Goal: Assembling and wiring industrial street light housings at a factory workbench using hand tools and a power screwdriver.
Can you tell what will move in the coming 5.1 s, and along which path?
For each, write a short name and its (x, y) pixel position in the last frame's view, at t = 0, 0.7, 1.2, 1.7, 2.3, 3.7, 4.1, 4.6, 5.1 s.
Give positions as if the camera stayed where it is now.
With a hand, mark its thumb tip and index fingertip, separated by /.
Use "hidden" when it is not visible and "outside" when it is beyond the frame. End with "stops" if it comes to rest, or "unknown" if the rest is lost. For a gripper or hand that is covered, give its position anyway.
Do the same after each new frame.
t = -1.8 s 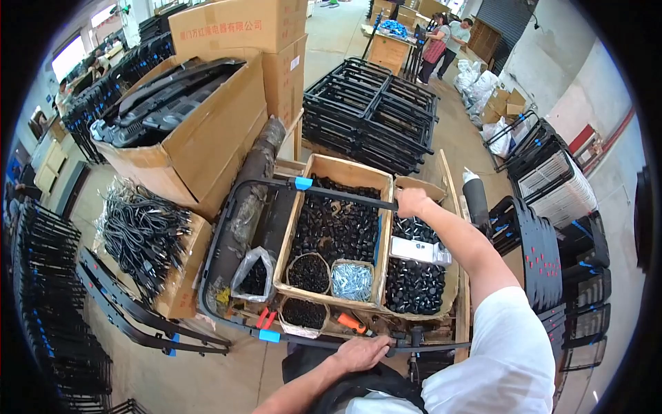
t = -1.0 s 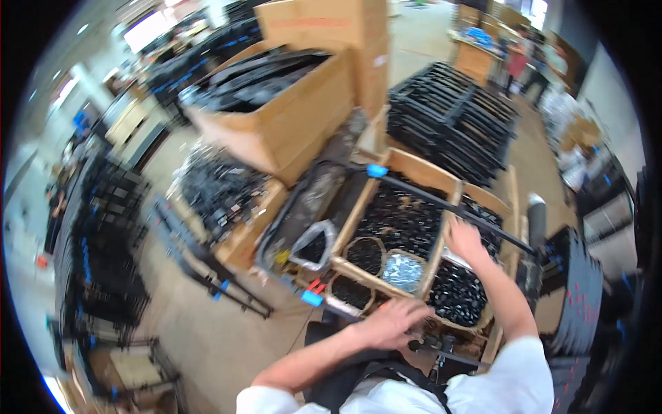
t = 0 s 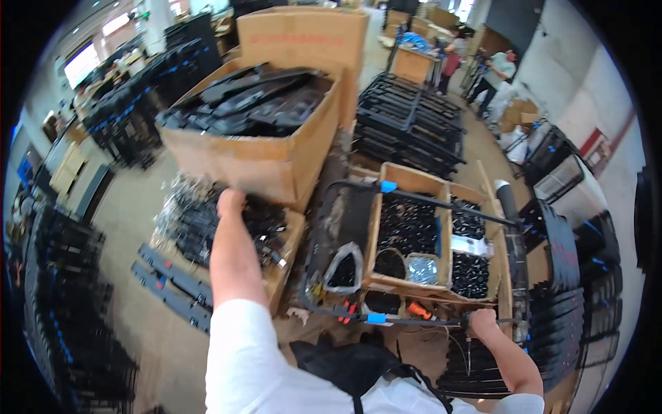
black U-shaped metal frame with blue tape: (314, 243) (301, 240) (298, 234) (297, 233) (301, 242) stops
black power cord: (232, 197) (189, 170) (370, 237) (384, 255) (403, 265) (454, 335) (406, 363) (383, 359) (346, 349)
left hand: (242, 195)/(242, 201) (188, 170)/(193, 152) (372, 266)/(373, 259) (380, 278)/(387, 276) (398, 286)/(395, 305) (428, 308)/(434, 303) (383, 341)/(387, 337) (359, 346)/(367, 339) (330, 325)/(335, 327)
right hand: (470, 331)/(475, 325) (462, 316)/(463, 312) (467, 325)/(467, 320) (453, 321)/(460, 313) (435, 216)/(429, 223) (457, 344)/(449, 337) (416, 368)/(412, 361) (392, 365)/(389, 358) (352, 357)/(350, 354)

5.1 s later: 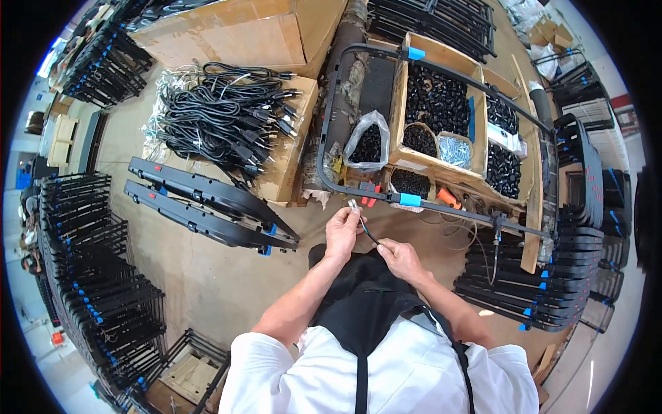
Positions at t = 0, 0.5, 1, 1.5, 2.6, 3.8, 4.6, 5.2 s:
black power cord: (373, 239) (360, 236) (351, 235) (350, 233) (343, 236) (346, 197) (345, 179) (355, 181)
left hand: (358, 208)/(363, 212) (350, 206)/(354, 210) (348, 202)/(352, 207) (344, 206)/(348, 210) (339, 252)/(341, 258) (340, 221)/(346, 224) (346, 205)/(350, 207) (353, 202)/(356, 206)
right hand: (381, 249)/(378, 245) (366, 245)/(361, 243) (357, 243)/(352, 243) (354, 246)/(348, 248) (363, 187)/(371, 189) (358, 124)/(355, 137) (338, 145)/(343, 153) (377, 160)/(379, 160)

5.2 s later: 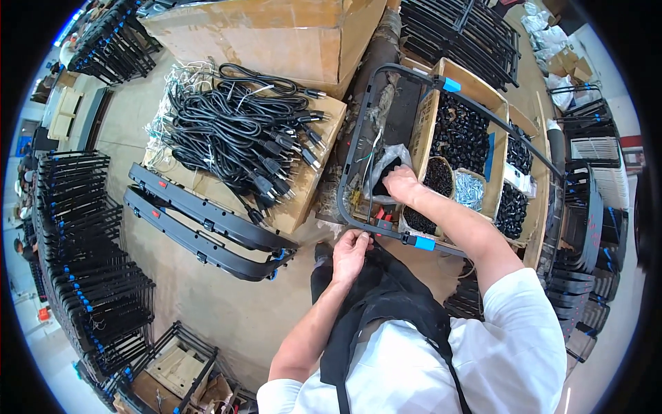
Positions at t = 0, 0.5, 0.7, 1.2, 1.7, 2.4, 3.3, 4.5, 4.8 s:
black power cord: (370, 212) (368, 212) (369, 212) (373, 217) (375, 219) (374, 218) (342, 246) (357, 242) (369, 245)
small black cord clip: hidden (387, 169) (396, 170) (392, 262) (362, 229) (350, 234) (352, 237) (349, 242) (359, 239)
red-handled pliers: (385, 215) (385, 215) (385, 215) (385, 215) (385, 215) hidden hidden (374, 221) (369, 262)
left hand: (365, 234)/(368, 237) (367, 231)/(369, 233) (367, 231)/(370, 233) (362, 230)/(364, 233) (357, 227)/(357, 228) (352, 240)/(353, 236) (351, 240)/(353, 242) (346, 244)/(350, 246) (358, 242)/(362, 244)
right hand: (391, 186)/(394, 187) (389, 176)/(393, 173) (396, 173)/(394, 173) (396, 263)/(393, 256) (366, 228)/(360, 228) (360, 242)/(356, 235) (361, 243)/(356, 237) (363, 232)/(363, 238) (372, 282)/(381, 263)

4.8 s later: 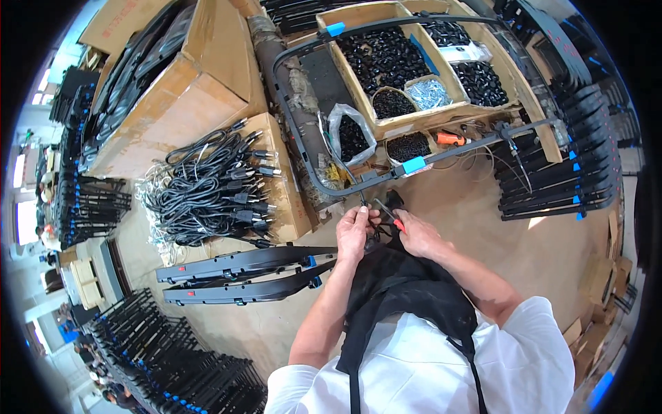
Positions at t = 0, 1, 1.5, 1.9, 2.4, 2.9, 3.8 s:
black power cord: (363, 203) (359, 197) (359, 197) (356, 202) (366, 221) stops
small black cord clip: (364, 205) (351, 201) (352, 194) (353, 195) (358, 195) (357, 195) hidden
red-handled pliers: (393, 218) (374, 221) (374, 221) (367, 225) (373, 222) (369, 213) (394, 199)
left hand: (364, 208)/(370, 208) (349, 207)/(356, 204) (349, 199)/(357, 199) (349, 194)/(358, 193) (349, 170)/(332, 170) (348, 159)/(338, 166) (346, 158)/(338, 167)
right hand: (403, 232)/(399, 211) (390, 245)/(380, 202) (379, 252)/(374, 205) (367, 250)/(369, 207) (378, 242)/(370, 208) (366, 241)/(362, 205) (393, 218)/(391, 214)

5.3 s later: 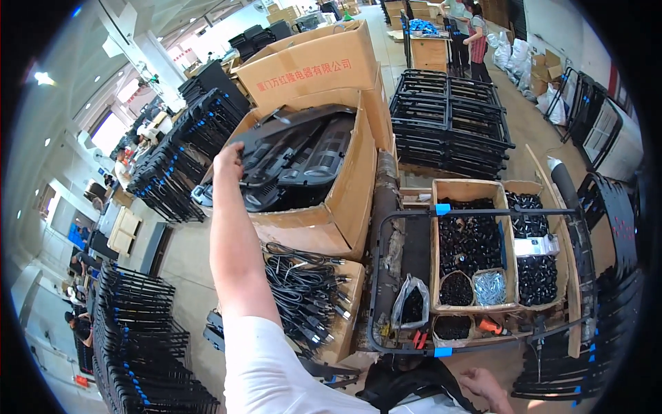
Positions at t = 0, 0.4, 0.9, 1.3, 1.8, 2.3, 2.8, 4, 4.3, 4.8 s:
black vented plastic cover: (284, 126) (285, 145) (408, 283) (407, 281) (397, 271) stops
orange power screwdriver: (492, 327) (492, 327) (492, 327) (492, 327) (492, 327) (492, 327) (505, 334) (500, 305) (474, 301) (425, 280)
handful of small black screws: hidden hidden hidden hidden hidden (445, 334) (455, 335) (439, 306) (421, 305) (409, 289)
left hand: (237, 139)/(236, 145) (285, 187)/(293, 190) (416, 366)/(418, 366) (403, 359)/(404, 356) (448, 336)/(463, 335) (438, 337)/(442, 336) (460, 333)/(455, 338) (432, 299)/(439, 301) (414, 294)/(422, 296) (398, 280)/(406, 279)
right hand: (463, 380)/(465, 374) (439, 279)/(438, 269) (416, 284)/(420, 277) (408, 290)/(420, 279) (498, 371)/(494, 368) (480, 330)/(474, 333) (499, 328)/(496, 334) (479, 311)/(486, 286) (458, 310)/(462, 285) (426, 292)/(430, 267)

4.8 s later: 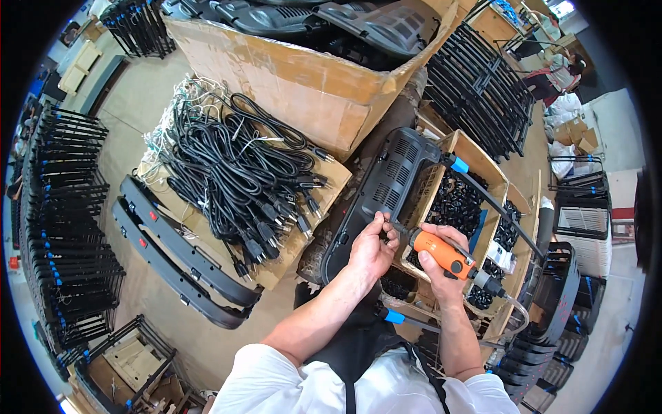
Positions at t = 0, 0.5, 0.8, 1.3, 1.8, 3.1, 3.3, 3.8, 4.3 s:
orange power screwdriver: (444, 255) (421, 216) (404, 202) (396, 196) (394, 196) (388, 193) (386, 194) (438, 291) (443, 348)
handful of small black screws: (385, 230) (379, 220) (382, 225) hidden hidden hidden hidden (373, 294) (369, 316)
left hand: (376, 212)/(386, 216) (370, 203)/(381, 204) (373, 209)/(384, 209) (350, 248)/(357, 258) (351, 244)/(336, 242) (349, 253)/(345, 251) (353, 265)/(363, 269) (372, 284)/(380, 289) (369, 309)/(377, 313)
right hand: (420, 256)/(439, 230) (403, 225)/(418, 196) (389, 209)/(403, 184) (380, 206)/(387, 179) (381, 204)/(386, 177) (378, 204)/(379, 182) (375, 208)/(375, 182) (420, 289)/(431, 256) (423, 340)/(436, 314)

